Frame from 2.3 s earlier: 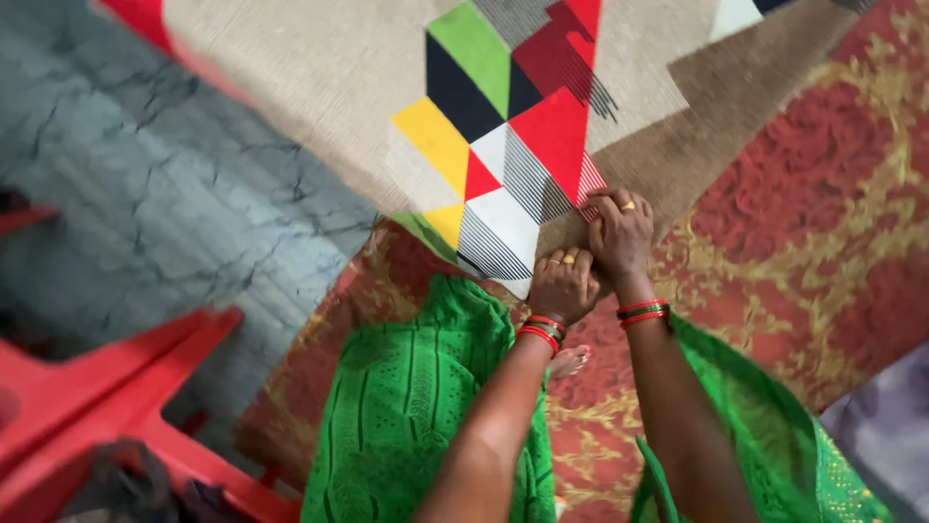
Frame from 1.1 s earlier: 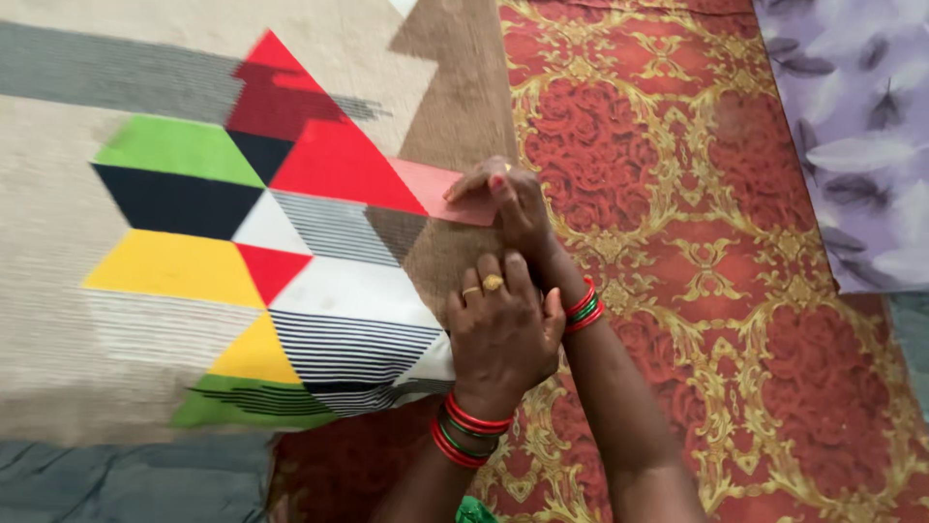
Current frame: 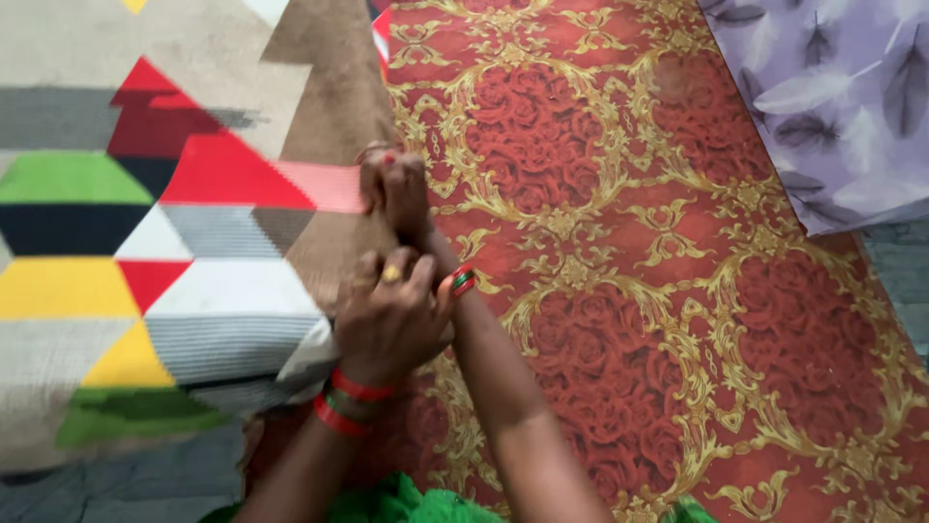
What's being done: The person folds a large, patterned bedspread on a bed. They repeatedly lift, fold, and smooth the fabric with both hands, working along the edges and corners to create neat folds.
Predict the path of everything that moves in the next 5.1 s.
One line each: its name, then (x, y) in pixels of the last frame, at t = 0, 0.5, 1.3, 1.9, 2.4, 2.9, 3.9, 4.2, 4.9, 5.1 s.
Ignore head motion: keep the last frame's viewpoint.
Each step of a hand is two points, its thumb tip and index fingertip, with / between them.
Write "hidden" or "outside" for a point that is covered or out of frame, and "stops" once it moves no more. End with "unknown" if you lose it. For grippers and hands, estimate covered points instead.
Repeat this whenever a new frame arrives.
beige bedspread with colorful geometric pattern: (189, 211) (117, 269) (117, 357) (32, 276) (11, 302) (13, 297) outside outside outside outside
left hand: (449, 275)/(424, 274) (461, 272)/(436, 235) (408, 382)/(395, 333) (326, 336)/(343, 312) (276, 373)/(292, 358) (299, 370)/(310, 355) (297, 373)/(313, 358) (303, 378)/(322, 366) (232, 375)/(255, 376) (187, 363)/(218, 348)
right hand: (388, 158)/(377, 187) (386, 150)/(383, 170) (454, 311)/(440, 279) (450, 306)/(443, 293) (453, 322)/(448, 290) (452, 351)/(393, 342) (375, 388)/(381, 399) (380, 318)/(423, 294) (414, 305)/(456, 276) (413, 306)/(455, 279)

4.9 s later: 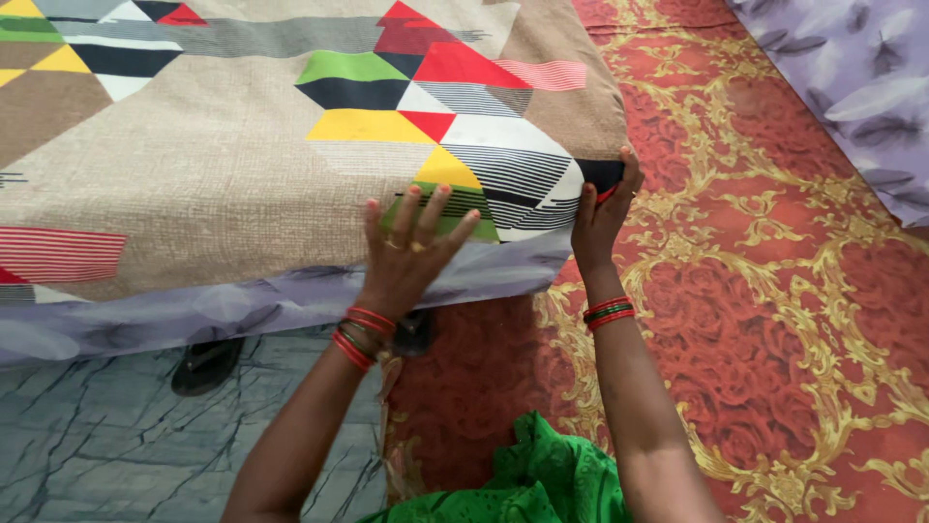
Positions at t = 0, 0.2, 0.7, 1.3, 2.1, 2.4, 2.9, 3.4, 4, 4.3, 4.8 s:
beige bedspread with colorful geometric pattern: (298, 134) (293, 133) (285, 129) (277, 135) (304, 152) (298, 156) (309, 155) (307, 152) (306, 155) (305, 154) (282, 137)
left hand: (443, 231)/(479, 213) (415, 213)/(456, 186) (426, 228)/(445, 217) (429, 234)/(445, 224) (377, 233)/(376, 236) (375, 231)/(376, 231) (373, 244)/(378, 239) (272, 232)/(285, 214) (264, 247)/(276, 251) (216, 222)/(217, 203) (238, 231)/(230, 207)
right hand: (588, 178)/(626, 149) (587, 179)/(626, 150) (582, 183)/(622, 150) (481, 208)/(460, 184) (490, 216)/(460, 198) (462, 223)/(456, 193) (417, 198)/(381, 185) (416, 206)/(381, 186) (423, 200)/(382, 191) (424, 200)/(386, 193) (365, 276)/(346, 198)

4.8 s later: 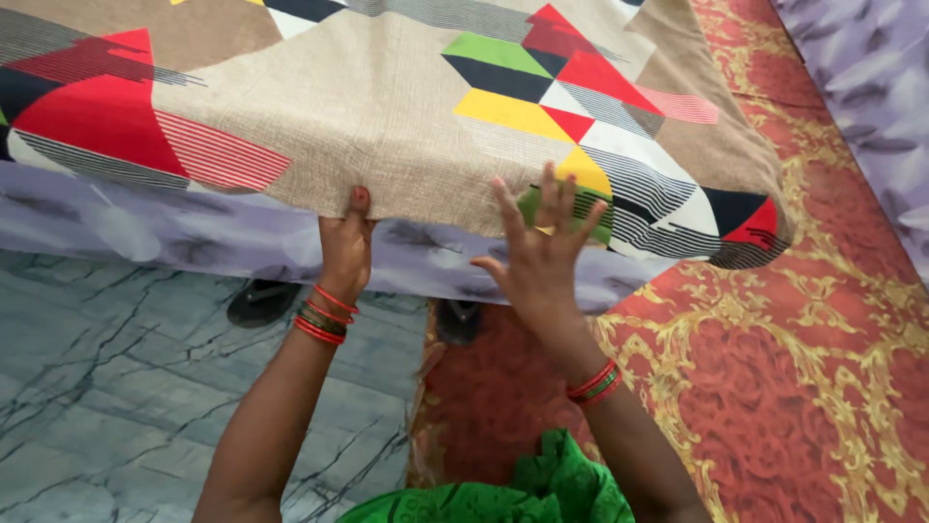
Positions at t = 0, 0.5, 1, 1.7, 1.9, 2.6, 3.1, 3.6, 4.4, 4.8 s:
beige bedspread with colorful geometric pattern: (421, 110) (416, 106) (401, 117) (398, 114) (403, 92) (374, 80) (386, 78) (359, 43) (365, 65) (336, 61)
left hand: (359, 189)/(351, 165) (316, 185)/(337, 188) (294, 176)/(313, 170) (235, 173)/(251, 169) (240, 169)/(263, 178) (122, 155)/(172, 144) (182, 157)/(196, 146) (90, 137)/(141, 188) (82, 151)/(65, 160) (315, 195)/(305, 135)
right hand: (472, 259)/(490, 182) (429, 175)/(386, 147) (429, 181)/(378, 164) (426, 201)/(377, 176) (390, 224)/(359, 168) (329, 182)/(275, 171) (340, 183)/(284, 180) (353, 188)/(290, 182) (356, 194)/(290, 187) (337, 216)/(310, 184)

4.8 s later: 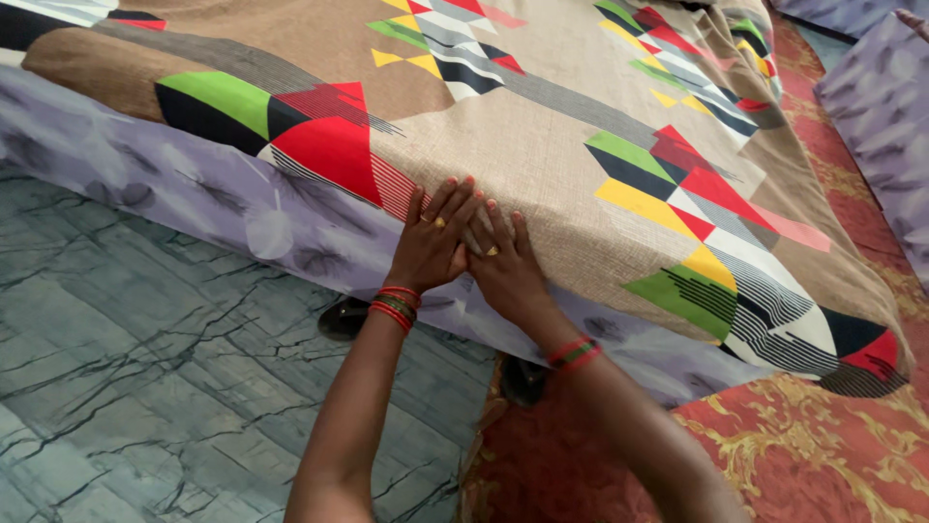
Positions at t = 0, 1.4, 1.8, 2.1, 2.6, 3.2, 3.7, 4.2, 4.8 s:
beige bedspread with colorful geometric pattern: (515, 142) (536, 147) (544, 147) (561, 150) (595, 207) (609, 228) (612, 230) (623, 233) (627, 226)
left hand: (466, 241)/(478, 193) (532, 261)/(557, 228) (650, 299)/(676, 244) (647, 291)/(660, 241) (640, 281)/(649, 234) (691, 331)/(750, 292) (691, 292)/(750, 287) (687, 310)/(750, 291) (754, 336)/(810, 327)
right hand: (476, 261)/(463, 230) (665, 307)/(684, 258) (664, 299)/(661, 268) (656, 316)/(662, 278) (711, 323)/(724, 284) (708, 336)/(731, 295) (883, 307)/(834, 286) (816, 317)/(795, 303) (820, 326)/(773, 308)

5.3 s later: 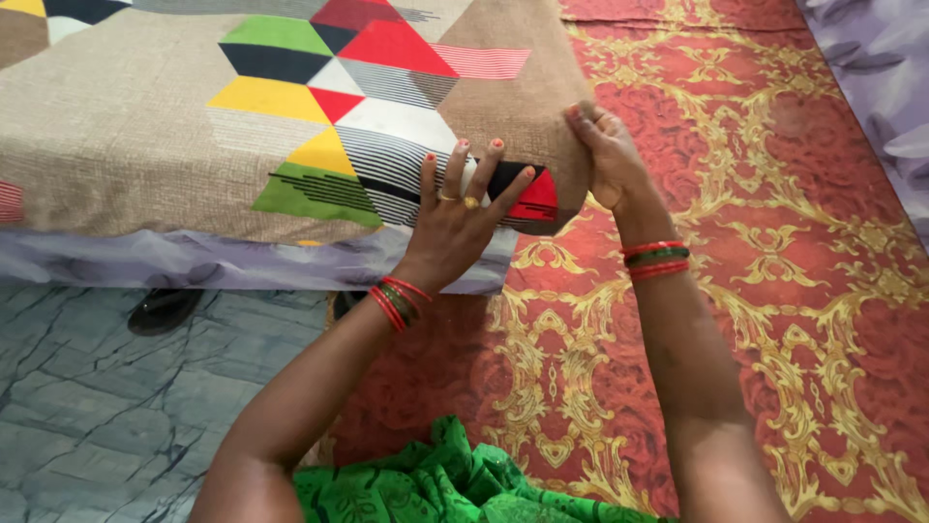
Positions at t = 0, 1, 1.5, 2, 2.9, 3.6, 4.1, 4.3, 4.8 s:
beige bedspread with colorful geometric pattern: (287, 116) (254, 109) (225, 59) (220, 53) (226, 89) (222, 86) (215, 73) (229, 80) (221, 85)
left hand: (487, 203)/(529, 170) (499, 254)/(515, 226) (428, 204)/(424, 189) (433, 219)/(425, 198) (401, 218)/(409, 220) (353, 204)/(364, 196) (363, 214)/(374, 209) (317, 222)/(336, 219) (307, 206)/(326, 195)
right hand: (577, 107)/(563, 107) (543, 189)/(517, 164) (542, 218)/(518, 187) (528, 217)/(503, 214) (474, 229)/(446, 227) (474, 215)/(463, 218) (429, 212)/(426, 204) (437, 213)/(434, 209) (411, 218)/(381, 205)

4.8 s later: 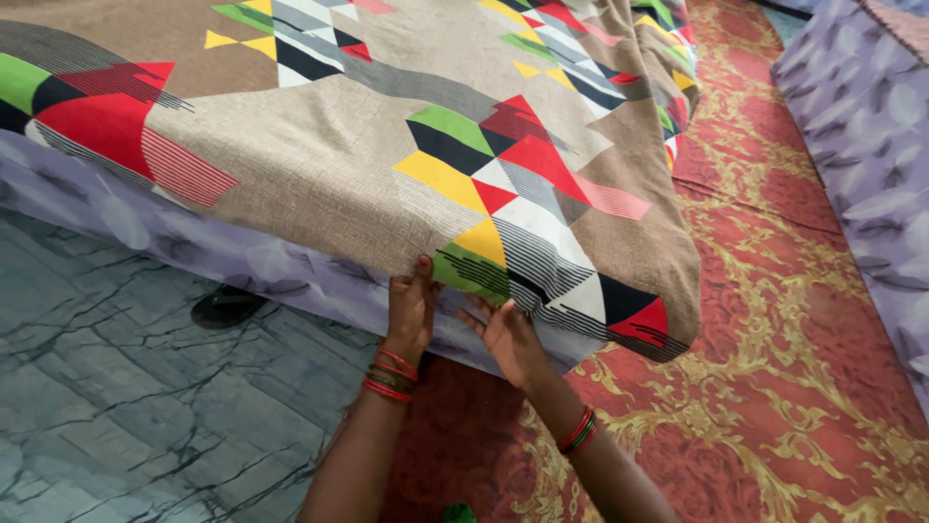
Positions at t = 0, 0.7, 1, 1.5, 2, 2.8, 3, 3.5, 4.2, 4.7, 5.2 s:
beige bedspread with colorful geometric pattern: (399, 145) (401, 136) (405, 140) (377, 157) (383, 152) (345, 134) (339, 121) (350, 127) (338, 140) (351, 158) (348, 148)
left hand: (423, 259)/(436, 253) (382, 242)/(385, 225) (390, 249)/(396, 241) (408, 252)/(418, 248) (363, 231)/(374, 222) (338, 224)/(361, 237) (330, 201)/(351, 200) (347, 223)/(368, 227) (311, 198)/(327, 196) (310, 206)/(327, 199) (268, 177)/(288, 188)
right hand: (512, 300)/(482, 277) (502, 288)/(488, 274) (510, 298)/(483, 276) (493, 263)/(483, 252) (506, 263)/(495, 251) (450, 253)/(470, 240) (448, 254)/(469, 239) (426, 256)/(419, 243) (400, 232)/(415, 230) (370, 225)/(380, 221) (372, 225)/(377, 234)

